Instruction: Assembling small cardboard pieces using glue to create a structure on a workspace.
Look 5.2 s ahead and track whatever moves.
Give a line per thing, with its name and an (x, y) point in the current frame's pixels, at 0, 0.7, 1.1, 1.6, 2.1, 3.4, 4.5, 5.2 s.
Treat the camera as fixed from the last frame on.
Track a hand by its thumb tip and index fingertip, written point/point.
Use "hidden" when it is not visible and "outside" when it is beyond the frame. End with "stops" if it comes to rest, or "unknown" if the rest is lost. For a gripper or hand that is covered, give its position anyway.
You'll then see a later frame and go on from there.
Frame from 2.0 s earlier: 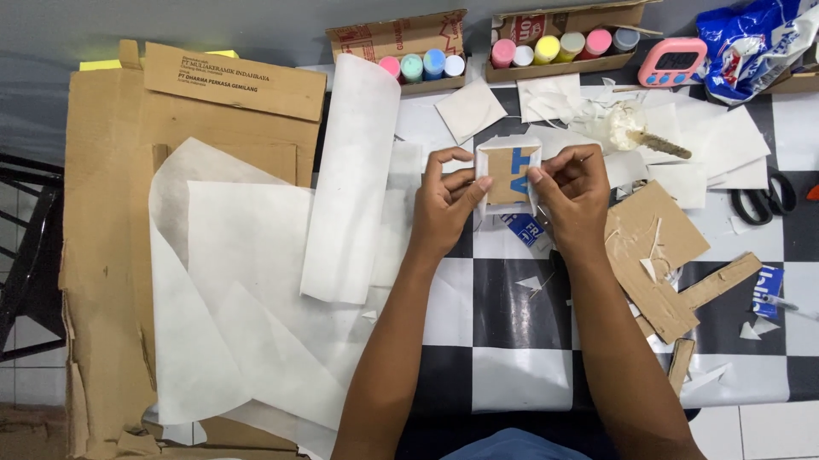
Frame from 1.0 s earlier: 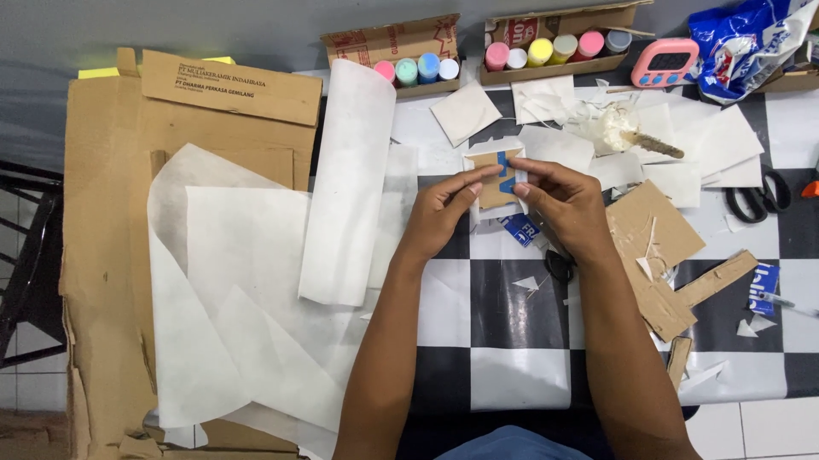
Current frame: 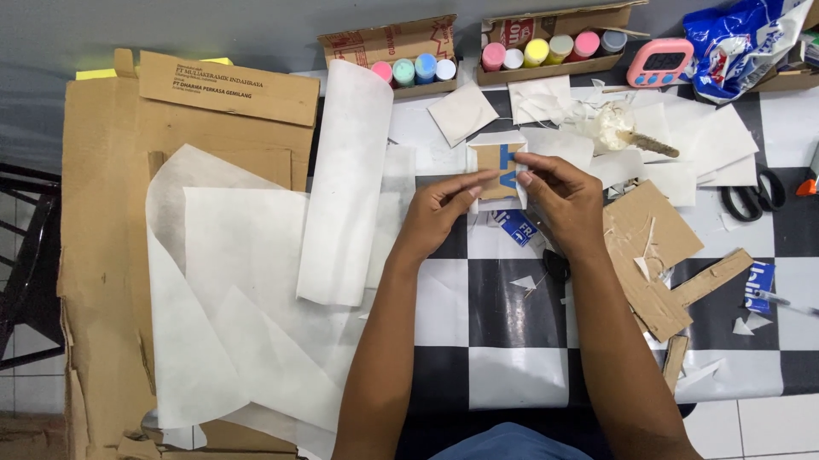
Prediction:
small cardboard square with blue letters and white paper wrap: (498, 172) (493, 176) (490, 181) (476, 184) (466, 181) (470, 186) (475, 186) (477, 187)
wooden glue spreader stick: (650, 144) (650, 144) (650, 144) (650, 144) (650, 144) (643, 137) (509, 171) (507, 168)
left hand: (482, 183)/(497, 164) (477, 186)/(486, 159) (468, 180)/(483, 162) (489, 194)/(507, 177) (480, 188)/(491, 175) (487, 197)/(496, 185) (491, 196)/(502, 183) (490, 196)/(502, 181)
right hand: (516, 175)/(516, 155) (509, 184)/(509, 160) (510, 196)/(513, 163) (494, 204)/(501, 171) (690, 141)/(710, 140) (663, 136)/(663, 129) (534, 171)/(537, 161) (533, 169)/(535, 162)

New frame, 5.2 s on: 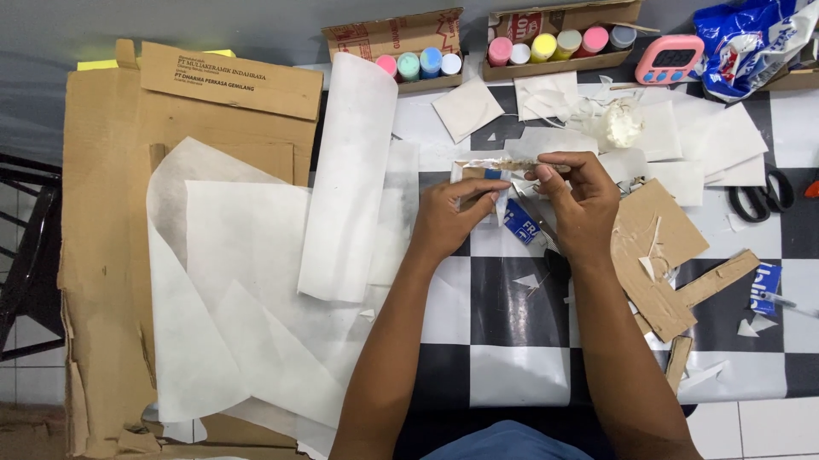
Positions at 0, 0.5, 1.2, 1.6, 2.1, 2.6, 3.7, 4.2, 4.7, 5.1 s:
wooden glue spreader stick: (512, 165) (513, 164) (531, 164) (513, 169) (527, 164) (536, 163) (537, 163) (545, 162) stops
right hand: (538, 166)/(540, 159) (540, 164)/(542, 157) (549, 162)/(553, 155) (536, 168)/(538, 161) (545, 163)/(549, 155) (554, 160)/(557, 155) (558, 160)/(561, 155) (567, 158)/(569, 154) stops

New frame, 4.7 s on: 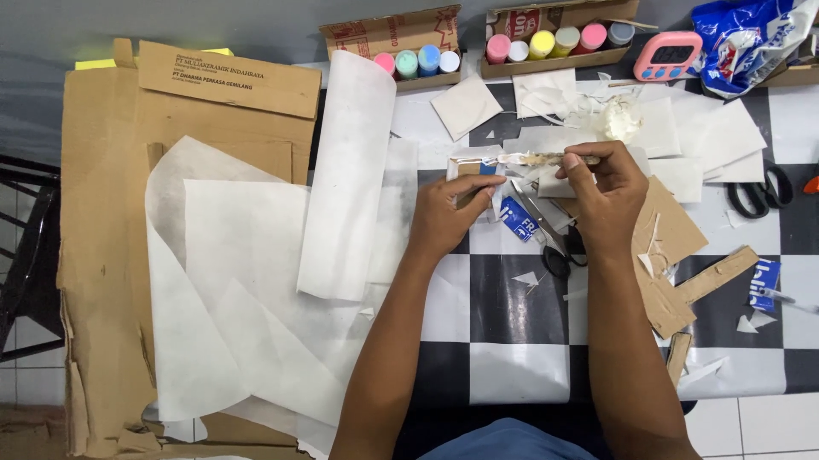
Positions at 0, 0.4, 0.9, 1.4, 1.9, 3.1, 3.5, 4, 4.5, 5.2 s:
small cardboard square with blue letters and white paper wrap: (477, 181) (476, 182) (474, 182) (472, 183) (485, 190) stops
wooden glue spreader stick: (546, 158) (544, 159) (544, 159) (542, 159) (518, 168) stops
left hand: (490, 192)/(502, 177) (490, 191)/(502, 177) (488, 191)/(500, 177) (487, 192)/(498, 179) (495, 197)/(509, 186) (497, 202)/(514, 190) stops
right hand: (568, 155)/(570, 151) (564, 154)/(566, 150) (565, 153)/(566, 150) (565, 151)/(566, 148) (542, 162)/(545, 155) (535, 163)/(537, 156) (536, 164)/(537, 156) (537, 163)/(537, 157) (541, 161)/(541, 155) (535, 164)/(535, 159)

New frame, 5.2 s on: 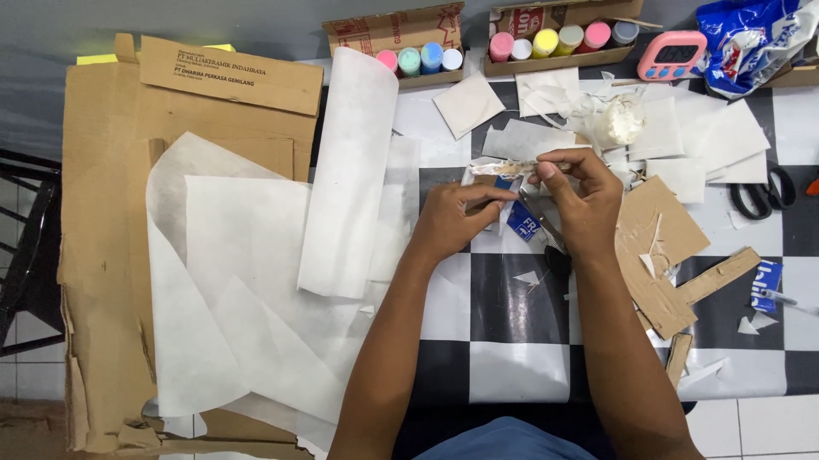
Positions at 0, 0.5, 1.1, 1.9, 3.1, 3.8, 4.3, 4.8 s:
wooden glue spreader stick: (517, 169) (518, 168) (524, 169) (522, 168) (537, 167) (542, 159) (532, 164) (533, 165)
right hand: (538, 163)/(538, 158) (539, 161)/(537, 157) (544, 161)/(543, 157) (542, 160)/(540, 158) (558, 164)/(561, 154) (566, 163)/(570, 155) (549, 168)/(554, 159) (551, 167)/(556, 159)

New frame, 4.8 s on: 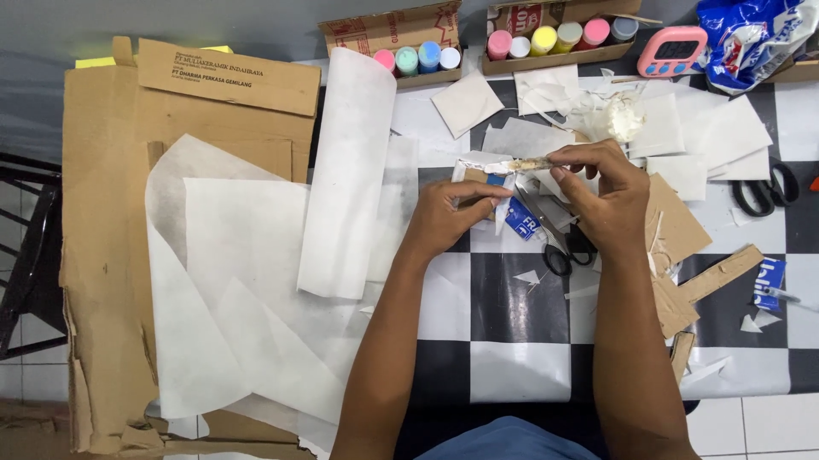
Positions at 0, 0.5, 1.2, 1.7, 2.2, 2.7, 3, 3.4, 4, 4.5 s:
small cardboard square with blue letters and white paper wrap: (482, 188) (480, 185) (480, 185) (497, 210) (500, 223) (498, 229) (498, 225) (501, 225) (505, 208) (486, 210)
wooden glue spreader stick: (531, 164) (554, 157) (660, 113) (658, 133) stops
left hand: (497, 203)/(509, 191) (494, 199)/(507, 190) (492, 197)/(503, 188) (506, 226)/(518, 215) (506, 244)/(519, 239) (506, 249)/(517, 244) (506, 242)/(519, 239) (508, 245)/(519, 242) (487, 185)/(493, 154) (491, 180)/(490, 170)
right hand: (550, 165)/(555, 157) (580, 160)/(584, 149) (691, 119)/(687, 112) (544, 174)/(539, 171) (520, 196)/(516, 203) (509, 216)/(512, 209) (519, 213)/(518, 199) (515, 215)/(512, 200) (522, 195)/(525, 188) (507, 195)/(506, 189)

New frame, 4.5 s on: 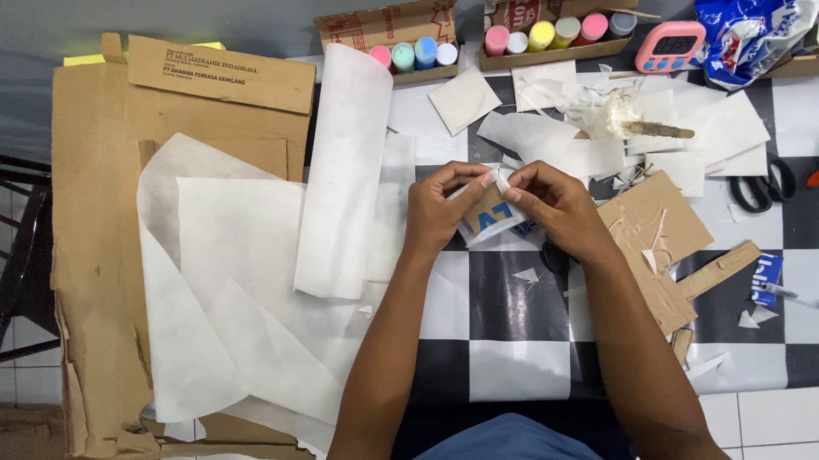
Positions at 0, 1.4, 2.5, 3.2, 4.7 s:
left hand: (491, 178)/(490, 168) (504, 184)/(505, 174) (504, 190)/(501, 169) (501, 188)/(498, 170) (493, 180)/(481, 162)

